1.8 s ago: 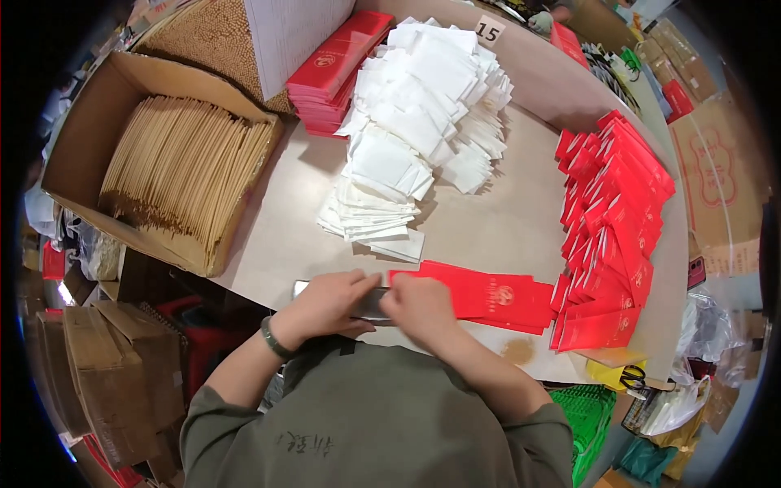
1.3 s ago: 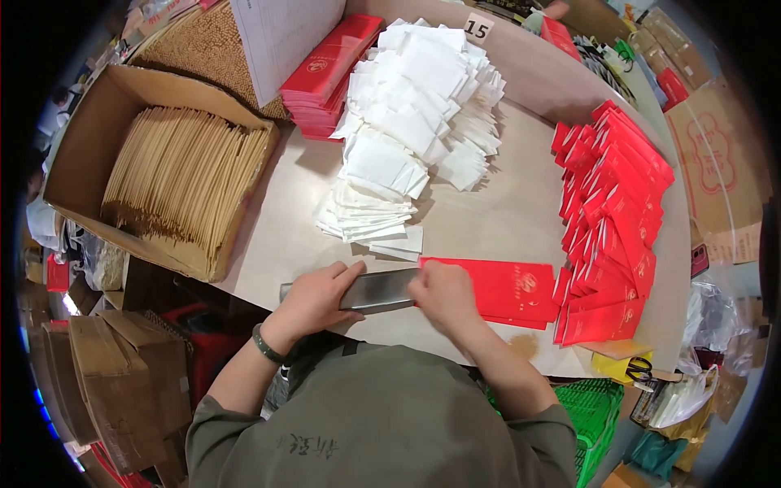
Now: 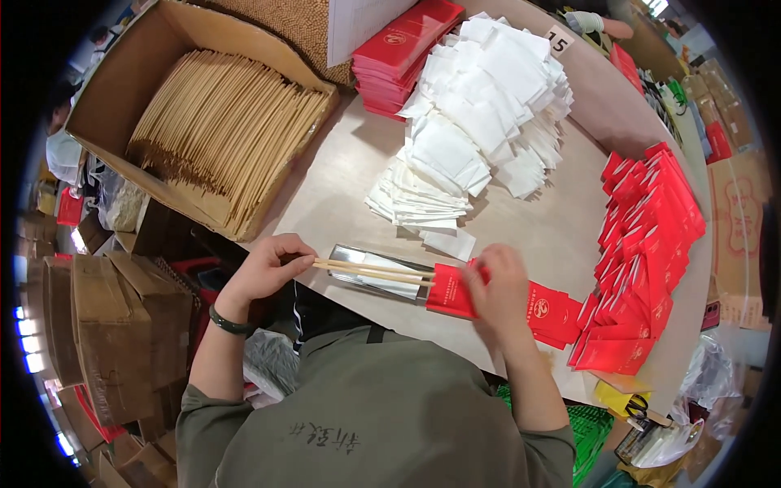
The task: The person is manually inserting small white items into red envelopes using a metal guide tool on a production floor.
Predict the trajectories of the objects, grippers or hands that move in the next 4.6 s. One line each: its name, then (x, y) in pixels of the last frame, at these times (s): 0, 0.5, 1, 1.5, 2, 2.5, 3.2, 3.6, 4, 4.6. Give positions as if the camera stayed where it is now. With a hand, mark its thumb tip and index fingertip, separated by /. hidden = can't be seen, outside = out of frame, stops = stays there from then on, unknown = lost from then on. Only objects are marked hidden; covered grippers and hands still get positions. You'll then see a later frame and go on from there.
metal guide tool: (388, 276) (405, 277) (406, 273) (396, 273) (367, 247) (426, 244) (404, 277) stops
red envelope: (488, 296) (509, 301) (509, 301) (505, 305) (497, 318) (643, 296) hidden hidden hidden hidden
small white packet: (449, 243) (449, 243) (449, 243) (449, 243) (449, 243) (449, 243) (449, 243) (453, 243) (431, 259) (391, 281)
pair of wooden chopsticks: (372, 272) (423, 243) (349, 179) (369, 269) hidden hidden hidden hidden hidden hidden
left hand: (309, 259)/(312, 259) (382, 270)/(364, 254) (286, 202)/(283, 211) (329, 257)/(319, 255) (422, 279)/(423, 260) (398, 288)/(392, 261) (377, 304)/(386, 256) (315, 204)/(307, 175) (236, 170)/(236, 155) (308, 258)/(315, 255)
right hand: (466, 269)/(476, 269) (423, 286)/(423, 282) (314, 336)/(310, 327) (430, 310)/(446, 297) (428, 304)/(435, 281) (546, 273)/(559, 266) (456, 280)/(468, 288) (469, 251)/(473, 247) (453, 267)/(455, 263) (439, 313)/(451, 295)

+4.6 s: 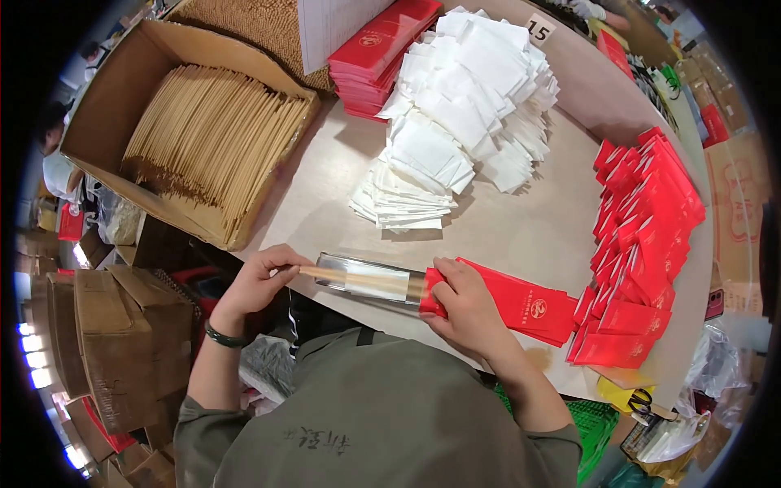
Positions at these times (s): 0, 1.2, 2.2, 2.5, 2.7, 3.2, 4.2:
metal guide tool: (384, 283) (401, 231) (385, 276) (382, 277) (382, 277) (382, 277) (359, 254)
red envelope: (500, 303) (658, 248) hidden hidden hidden hidden hidden
red envelope: hidden (504, 296) (504, 296) (504, 296) (504, 296) (497, 295) (490, 305)
small white packet: hidden hidden hidden (439, 159) (397, 224) (377, 279) hidden
left hand: (295, 265)/(302, 261) (387, 289)/(375, 263) (334, 246)/(334, 211) (242, 195)/(235, 193) (229, 180)/(229, 179) (289, 269)/(291, 268) (413, 293)/(415, 268)
right hand: (427, 312)/(438, 294) (553, 268)/(568, 258) (432, 219)/(439, 220) (448, 165)/(453, 165) (423, 239)/(426, 238) (415, 316)/(416, 292) (414, 299)/(418, 275)

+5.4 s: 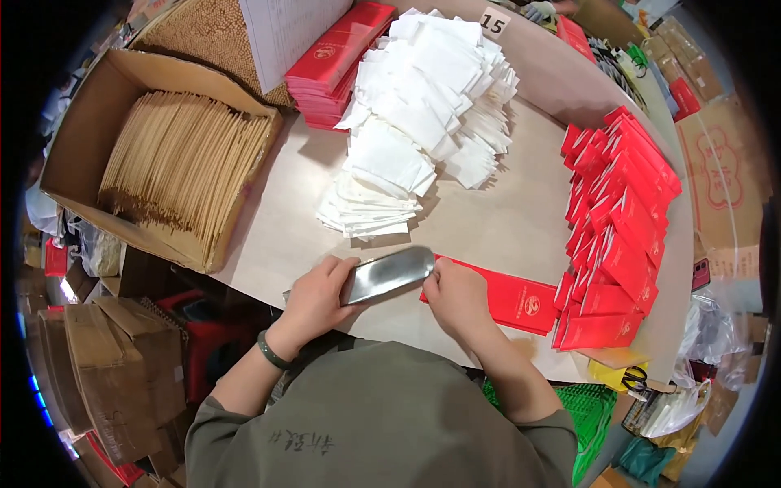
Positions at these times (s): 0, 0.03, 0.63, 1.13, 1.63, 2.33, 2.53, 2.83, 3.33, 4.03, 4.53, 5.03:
metal guide tool: (372, 279) (371, 282) (359, 287) (359, 287) (359, 287) (365, 282) (374, 291) (432, 278) (375, 280) (364, 292) (364, 292) (364, 271)
red envelope: (495, 298) (495, 298) (452, 315) (452, 315) (469, 308) (487, 317) (552, 309) hidden hidden hidden hidden hidden
red envelope: hidden hidden hidden hidden hidden hidden hidden (471, 294) (500, 297) (462, 298) (477, 296) (470, 308)
small white packet: hidden hidden (398, 171) (355, 284) (353, 284) hidden hidden hidden hidden hidden hidden hidden
small white packet: hidden hidden hidden hidden hidden hidden hidden hidden hidden (406, 176) (356, 291) hidden
pair of wooden chopsticks: hidden hidden hidden hidden hidden hidden hidden hidden hidden hidden (300, 263) (373, 268)
left hand: (358, 307)/(357, 262) (354, 311)/(355, 266) (212, 213)/(205, 207) (206, 212)/(205, 210) (248, 274)/(252, 266) (380, 306)/(375, 265) (350, 304)/(339, 277) (402, 333)/(408, 299) (355, 310)/(353, 264) (220, 216)/(217, 211) (249, 270)/(252, 263) (362, 278)/(356, 259)
right hand: (427, 279)/(439, 283) (428, 278)/(439, 282) (412, 181)/(418, 176) (386, 288)/(390, 281) (405, 318)/(416, 302) (400, 311)/(399, 290) (454, 294)/(465, 293) (467, 315)/(476, 288) (429, 278)/(442, 282) (422, 189)/(431, 189) (397, 311)/(406, 298) (399, 307)/(405, 285)

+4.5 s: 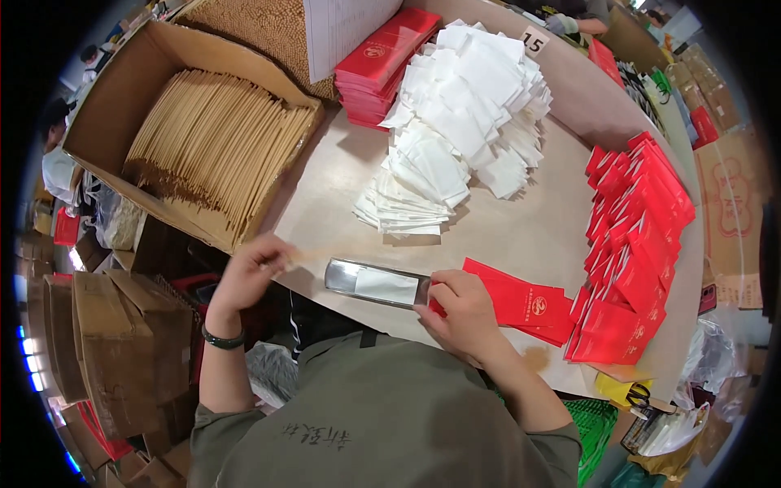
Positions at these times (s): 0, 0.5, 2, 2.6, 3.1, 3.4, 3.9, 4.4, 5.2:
metal guide tool: (390, 285) (394, 267) (403, 283) (395, 284) (395, 284) (395, 284) (374, 268) (390, 243) (393, 289)
red envelope: hidden hidden (503, 293) (508, 296) (508, 296) (507, 304) (499, 305) (633, 285) hidden
small white packet: hidden hidden hidden (438, 180) (391, 282) (391, 285) hidden hidden hidden
pair of wooden chopsticks: (332, 253) (404, 265) hidden hidden hidden hidden hidden hidden hidden
pair of wooden chopsticks: hidden hidden hidden hidden (345, 214) (363, 274) hidden hidden hidden
left hand: (279, 253)/(283, 247) (392, 274)/(388, 255) (398, 309)/(419, 266) (237, 202)/(237, 203) (289, 249)/(296, 243) (317, 270)/(315, 267) (424, 303)/(425, 273) (385, 289)/(375, 270) (384, 314)/(398, 265)
right hand: (424, 309)/(435, 297) (425, 305)/(434, 284) (430, 279)/(437, 284) (448, 194)/(453, 196) (425, 299)/(433, 292) (436, 315)/(449, 299) (427, 305)/(431, 282) (553, 266)/(569, 260) (444, 286)/(451, 291)

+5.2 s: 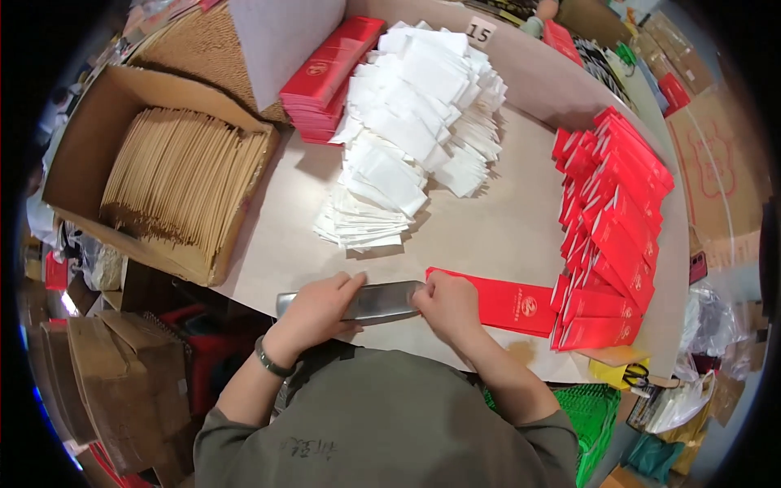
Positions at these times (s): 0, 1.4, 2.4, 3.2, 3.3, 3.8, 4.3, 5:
metal guide tool: (366, 303) (320, 282) (427, 277) (376, 289) (370, 298) stops
red envelope: (492, 303) (462, 314) (441, 300) hidden hidden hidden hidden hidden
red envelope: hidden hidden (527, 309) (497, 306) (498, 305) (468, 312) (468, 312) (476, 309)
small white packet: hidden hidden hidden hidden hidden (395, 179) (359, 290) (363, 293)
left hand: (360, 328)/(367, 278) (361, 307)/(361, 297) (405, 327)/(419, 302) (357, 318)/(359, 273) (355, 321)/(363, 278) (220, 214)/(213, 205) (213, 212)/(211, 210) (232, 234)/(241, 222)
right hand: (416, 294)/(425, 297) (389, 323)/(398, 305) (445, 319)/(459, 291) (429, 294)/(438, 293) (427, 293)/(436, 292) (406, 191)/(413, 187) (392, 295)/(395, 291) (412, 319)/(421, 306)

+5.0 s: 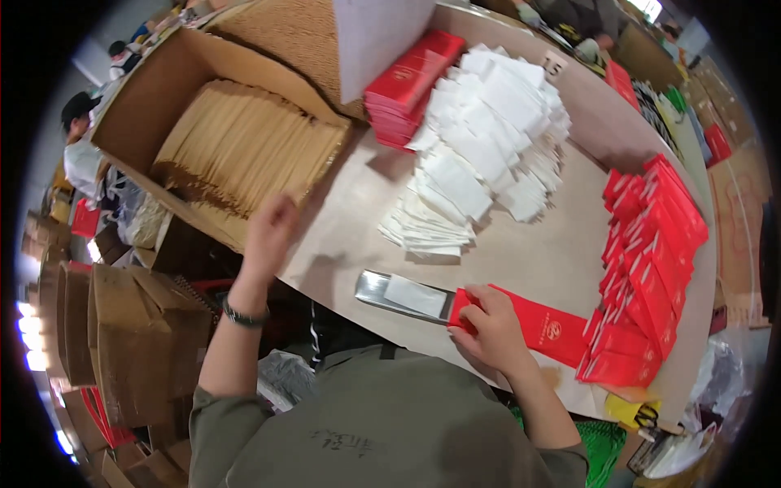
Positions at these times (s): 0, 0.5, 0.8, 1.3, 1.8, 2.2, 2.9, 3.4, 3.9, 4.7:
metal guide tool: (417, 300) (382, 275) (404, 278) (404, 250) (451, 285) (416, 305) (414, 303) (414, 303) (414, 303) (396, 281)
red envelope: (522, 326) (514, 330) (518, 336) (652, 302) hidden hidden hidden hidden hidden hidden
red envelope: hidden hidden hidden (532, 321) (546, 332) (530, 321) (513, 318) (513, 318) (524, 322) (517, 340)
small white packet: hidden hidden hidden hidden hidden hidden (465, 197) (409, 300) (417, 303) hidden
pair of wooden chopsticks: (311, 174) (432, 301) hidden hidden hidden hidden hidden hidden hidden hidden
pair of wooden chopsticks: hidden hidden hidden hidden hidden hidden hidden (244, 136) (319, 190) hidden
left hand: (295, 216)/(306, 206) (416, 300)/(416, 287) (446, 322)/(448, 288) (389, 294)/(373, 272) (423, 325)/(425, 294) (408, 329)/(424, 285) (289, 173)/(247, 140) (262, 174)/(253, 170) (285, 230)/(290, 226) (457, 316)/(460, 293)
right hand: (457, 328)/(468, 317) (445, 325)/(456, 307) (446, 323)/(456, 300) (577, 277)/(587, 273) (475, 313)/(492, 309) (464, 305)/(472, 311) (479, 216)/(484, 208) (435, 315)/(436, 310) (459, 327)/(470, 315) (452, 329)/(458, 308)

